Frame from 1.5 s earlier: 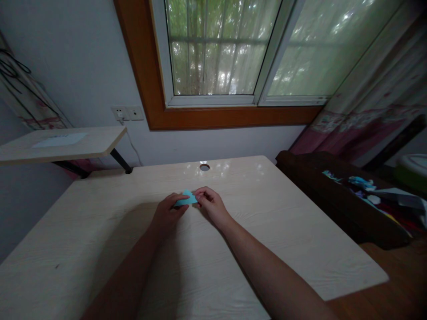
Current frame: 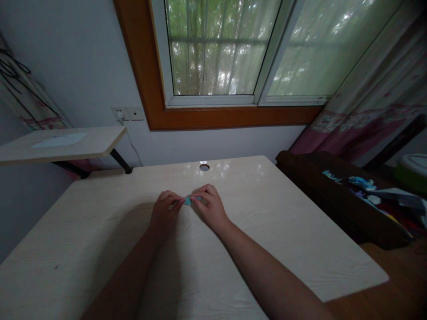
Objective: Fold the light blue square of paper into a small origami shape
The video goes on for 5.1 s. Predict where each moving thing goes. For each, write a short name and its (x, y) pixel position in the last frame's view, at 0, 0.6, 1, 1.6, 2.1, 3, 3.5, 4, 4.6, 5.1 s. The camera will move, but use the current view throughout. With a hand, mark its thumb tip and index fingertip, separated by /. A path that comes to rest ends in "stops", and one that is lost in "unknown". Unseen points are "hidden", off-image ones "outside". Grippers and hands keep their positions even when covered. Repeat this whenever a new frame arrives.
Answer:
left hand: (184, 200)/(184, 201) (176, 196)/(178, 199) (178, 196)/(177, 190) (183, 200)/(183, 203) (184, 200)/(184, 203) (189, 206)/(189, 193) (190, 208)/(191, 193) (186, 203)/(190, 197) (180, 198)/(179, 207) (177, 196)/(176, 185)
right hand: (193, 199)/(191, 197) (201, 191)/(198, 192) (196, 195)/(193, 196) (197, 194)/(195, 194) (195, 196)/(193, 198) (202, 190)/(201, 195) (200, 192)/(199, 197) (198, 194)/(197, 198) (192, 204)/(191, 195) (197, 197)/(191, 199)

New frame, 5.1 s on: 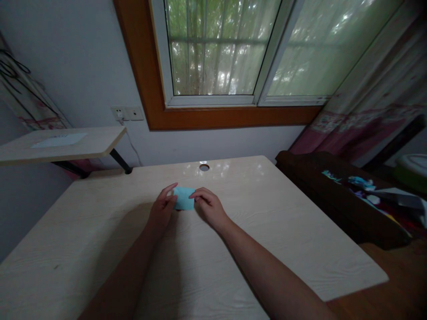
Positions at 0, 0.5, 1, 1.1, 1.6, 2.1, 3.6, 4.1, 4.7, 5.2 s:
left hand: (177, 196)/(176, 184) (173, 204)/(182, 197) (185, 204)/(184, 203) (186, 204)/(184, 202) (184, 203)/(179, 200) (185, 204)/(185, 198) (185, 204)/(183, 199) (184, 204)/(185, 200) (186, 205)/(186, 202) (187, 205)/(188, 202)
right hand: (197, 197)/(190, 198) (194, 200)/(190, 198) stops

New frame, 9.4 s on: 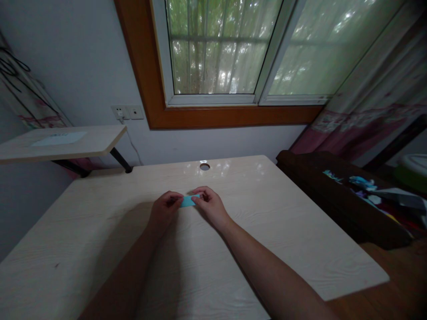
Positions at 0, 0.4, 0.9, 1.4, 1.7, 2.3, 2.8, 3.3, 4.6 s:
right hand: (193, 198)/(193, 193) (193, 199)/(193, 194) (194, 198)/(193, 193) (192, 199)/(192, 194) (189, 205)/(189, 195) (189, 204)/(191, 194) (190, 206)/(191, 189) (198, 193)/(204, 183) (191, 202)/(194, 192)

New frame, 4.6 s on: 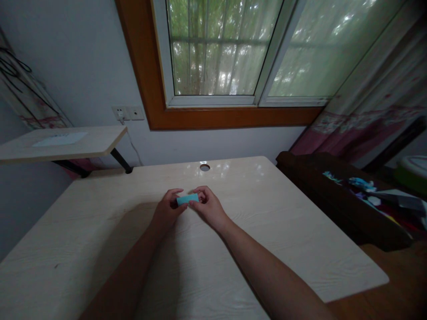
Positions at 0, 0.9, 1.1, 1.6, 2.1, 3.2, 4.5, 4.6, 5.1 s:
left hand: (187, 204)/(183, 192) (186, 203)/(184, 192) (186, 203)/(186, 195) (187, 204)/(188, 197) (188, 204)/(189, 198) (184, 201)/(182, 195) (181, 200)/(181, 202) (176, 196)/(176, 198) (187, 203)/(186, 205)
right hand: (191, 202)/(194, 193) (193, 201)/(196, 191) (192, 201)/(194, 190) (193, 199)/(193, 194) (193, 199)/(194, 193) (198, 193)/(195, 194) (193, 201)/(191, 201) (194, 199)/(192, 200) (191, 202)/(189, 203)

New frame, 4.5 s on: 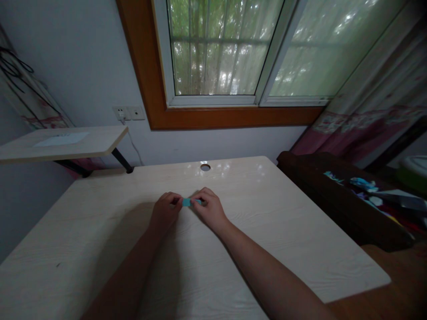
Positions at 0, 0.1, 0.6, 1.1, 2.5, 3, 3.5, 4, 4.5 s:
right hand: (193, 201)/(192, 201) (195, 199)/(193, 200) (192, 202)/(190, 203) (204, 193)/(201, 194) (191, 201)/(189, 201) (202, 192)/(200, 193) (196, 196)/(195, 200) stops

